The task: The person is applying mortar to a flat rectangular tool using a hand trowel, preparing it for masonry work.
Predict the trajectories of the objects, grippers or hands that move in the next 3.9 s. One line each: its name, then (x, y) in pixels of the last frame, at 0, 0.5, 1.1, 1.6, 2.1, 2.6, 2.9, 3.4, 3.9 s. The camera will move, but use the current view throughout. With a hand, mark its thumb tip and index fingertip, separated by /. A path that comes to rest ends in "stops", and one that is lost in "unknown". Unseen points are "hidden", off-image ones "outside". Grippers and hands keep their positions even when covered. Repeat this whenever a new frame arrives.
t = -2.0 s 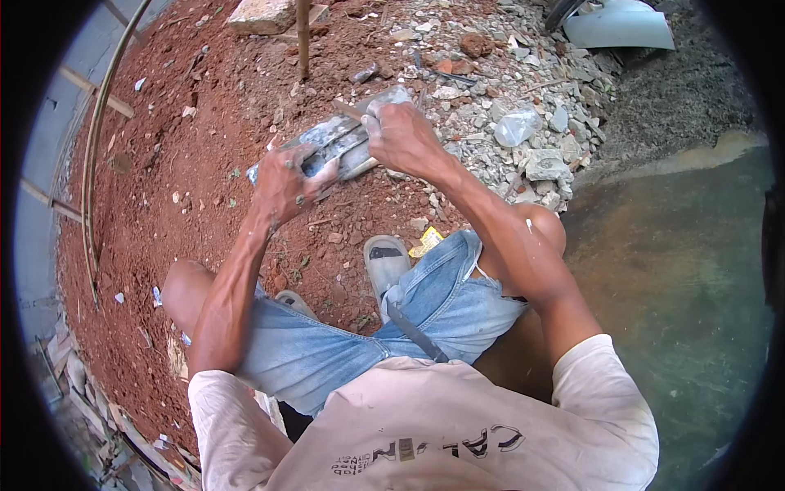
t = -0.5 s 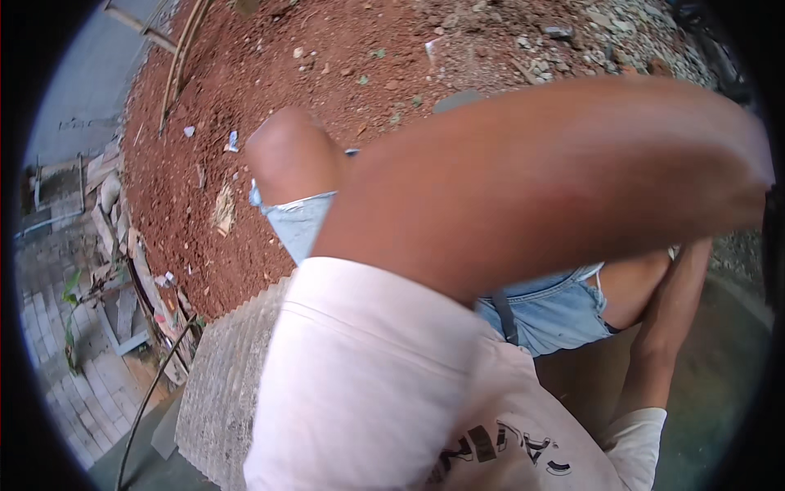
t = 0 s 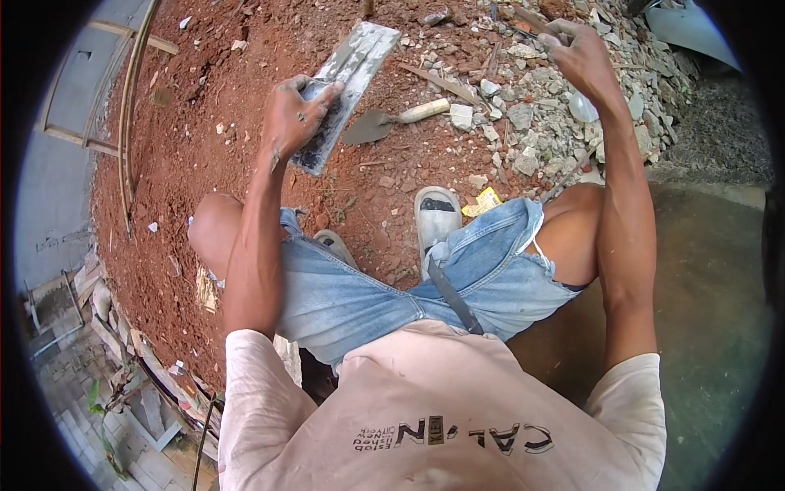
rectangular metal plastering float: (343, 93) (379, 74) (386, 68) (363, 75) stops
small thin scraper blade: (530, 22) (421, 91) (423, 54) (387, 69) (373, 82) (383, 76) (375, 127) hidden hidden
left hand: (342, 82)/(321, 94) (366, 75)/(346, 76) (374, 76)/(351, 71) (348, 73)/(340, 81) (343, 79)/(337, 82) (348, 72)/(339, 82) (341, 73)/(333, 79) (351, 69)/(337, 77) (352, 71)/(337, 78)
right hand: (543, 36)/(544, 35) (430, 91)/(426, 73) (454, 66)/(456, 76) (431, 105)/(427, 98) (416, 114)/(415, 102) (421, 113)/(423, 104) (406, 139)/(410, 133) (457, 129)/(454, 128) (466, 124)/(467, 123)

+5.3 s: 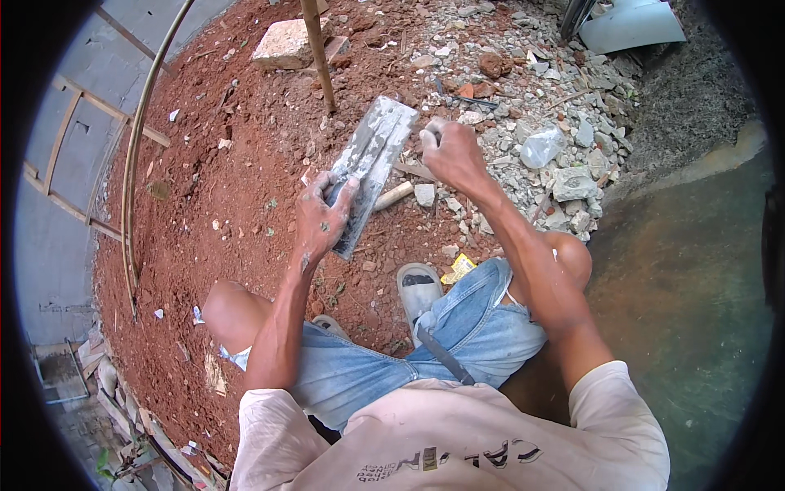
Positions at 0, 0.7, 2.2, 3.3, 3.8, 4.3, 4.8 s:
rectangular metal plastering float: (368, 172) (371, 166) (366, 179) (327, 168) (337, 186) (333, 181) (306, 167)
small thin scraper blade: hidden (404, 141) (395, 121) (359, 216) stops
left hand: (356, 180)/(345, 185) (361, 180)/(348, 188) (334, 160)/(340, 183) (293, 155)/(310, 162) (307, 161)/(313, 172) (299, 162)/(305, 171) (292, 177)/(306, 169)
right hand: (429, 135)/(426, 145) (414, 145)/(418, 157) (399, 123)/(398, 135) (370, 209)/(371, 207) (376, 222)/(368, 214) (373, 250)/(369, 237) (368, 210)/(371, 209)

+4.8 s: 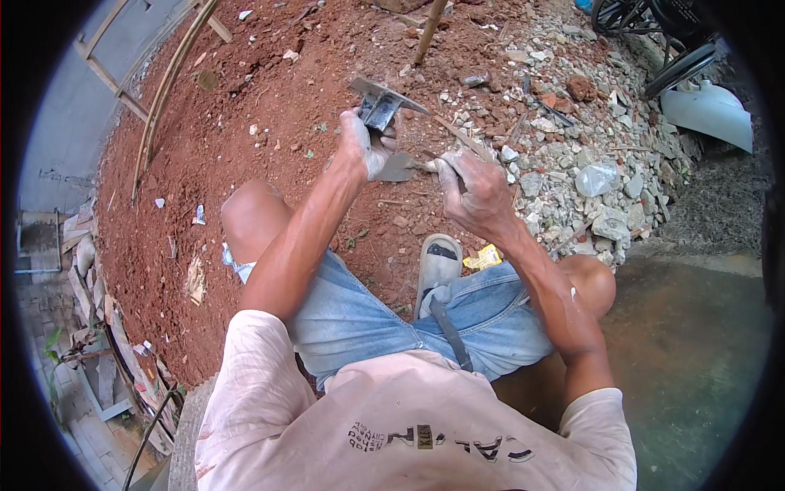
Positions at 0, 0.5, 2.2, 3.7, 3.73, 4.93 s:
rectangular metal plastering float: (384, 101) (415, 116) (429, 125) (418, 146) (418, 146) (411, 155)
small thin scraper blade: (427, 162) (458, 125) hidden (438, 176) (438, 172) (479, 113)
left hand: (364, 105)/(383, 103) (396, 118)/(413, 122) (395, 104)/(423, 126) (418, 93)/(422, 118) (414, 93)/(419, 118) (420, 100)/(419, 125)
right hand: (442, 164)/(445, 165) (469, 144)/(468, 134) (467, 145)/(469, 152) (445, 180)/(445, 184) (444, 176)/(445, 181) (489, 124)/(489, 135)

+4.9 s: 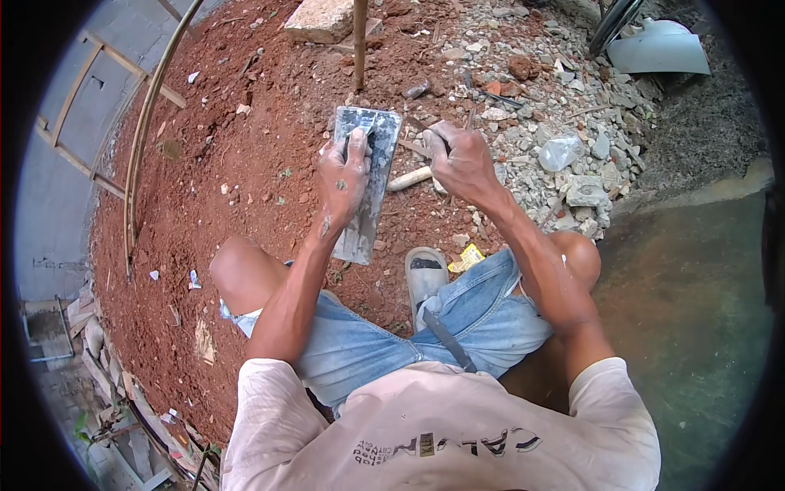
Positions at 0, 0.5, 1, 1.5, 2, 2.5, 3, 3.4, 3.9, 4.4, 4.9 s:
rectangular metal plastering float: (365, 182) (368, 182) (361, 175) (362, 182) (353, 182) (345, 165) (374, 160) (369, 156) (317, 153) (331, 169) (328, 172)
small thin scraper blade: (418, 124) (398, 157) (380, 189) (381, 185) (384, 162) (377, 215) (391, 172) (403, 138) (394, 183) (384, 228) (376, 220)
left hand: (360, 128)/(366, 151) (356, 123)/(368, 146) (334, 111)/(353, 135) (332, 114)/(348, 136) (310, 110)/(329, 127) (283, 108)/(307, 124) (349, 119)/(356, 144) (349, 119)/(353, 144) (260, 114)/(281, 130) (272, 110)/(291, 127) (256, 121)/(279, 131)
right hand: (430, 132)/(434, 142) (406, 172)/(415, 180) (397, 201)/(404, 204) (400, 198)/(404, 200) (399, 173)/(401, 177) (394, 210)/(389, 208) (404, 152)/(411, 173) (405, 151)/(404, 173) (403, 193)/(405, 200) (411, 226)/(414, 226) (399, 221)/(405, 221)

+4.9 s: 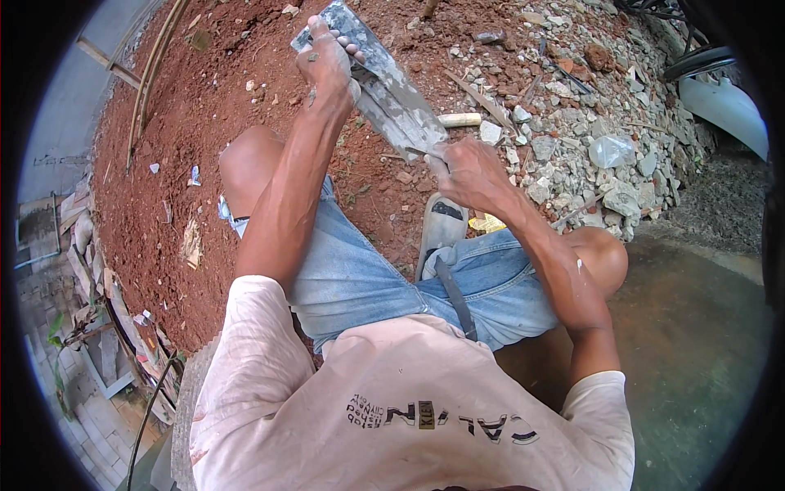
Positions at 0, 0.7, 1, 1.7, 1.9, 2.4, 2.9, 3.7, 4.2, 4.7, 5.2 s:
rectangular metal plastering float: (378, 86) (368, 91) (400, 110) (379, 62) (354, 64) (386, 87) (445, 152) (452, 151) (424, 108) (431, 119) (387, 83)
small thin scraper blade: (417, 151) hidden hidden (464, 117) (442, 110) (457, 100) (484, 65) (450, 96) (471, 83) (452, 106) (412, 180)
left hand: (311, 13)/(334, 30) (314, 31)/(334, 35) (398, 52)/(404, 65) outside/(328, 20) (282, 10)/outside (333, 4)/outside (447, 53)/(474, 68) (439, 35)/(475, 62) (416, 26)/(409, 57) (443, 43)/(429, 68) outside/(351, 29)
right hand: (441, 158)/(447, 161) (433, 154)/(439, 156) (437, 167)/(437, 164) (477, 135)/(483, 137) (459, 127)/(464, 134) (470, 112)/(468, 102) (495, 78)/(494, 69) (472, 110)/(468, 101) (490, 105)/(487, 100) (478, 122)/(479, 120) (443, 188)/(440, 179)

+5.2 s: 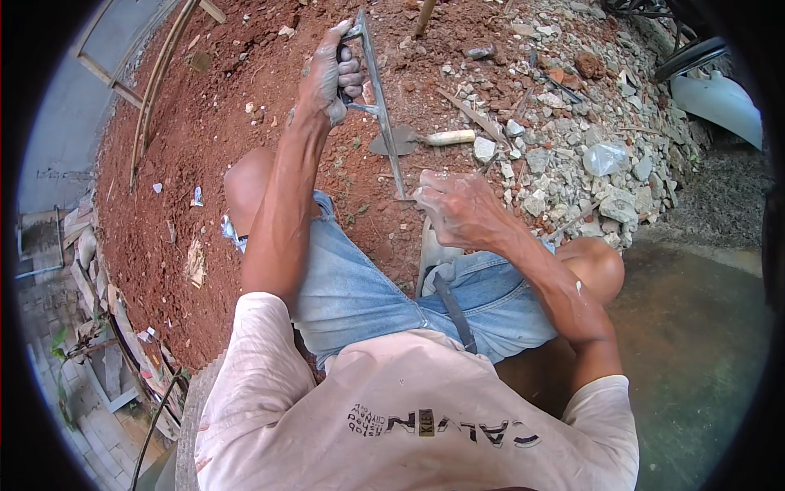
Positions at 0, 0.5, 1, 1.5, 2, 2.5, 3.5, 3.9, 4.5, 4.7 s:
rectangular metal plastering float: (378, 104) (376, 95) (357, 98) (439, 142) (382, 120) (421, 119) (393, 116) (414, 153) (462, 115) (465, 106)
small thin scraper blade: (406, 199) (431, 177) (459, 155) (484, 94) (465, 155) (466, 118) (441, 139) (472, 120) (510, 99) (475, 118)
left hand: (347, 19)/(341, 53) (337, 22)/(351, 50) (288, 47)/(324, 28) (424, 94)/(437, 94) (354, 82)/(370, 68) (389, 69)/(417, 67) (345, 54)/(364, 42) (422, 117)/(435, 119) (443, 94)/(428, 90) (449, 88)/(436, 87)
right hand: (437, 205)/(434, 197) (451, 222)/(447, 212) (453, 142)/(452, 147) (485, 106)/(479, 111) (469, 135)/(464, 139) (467, 124)/(462, 129) (453, 145)/(453, 151) (485, 148)/(480, 145) (518, 109)/(516, 108) (486, 127)/(485, 126)

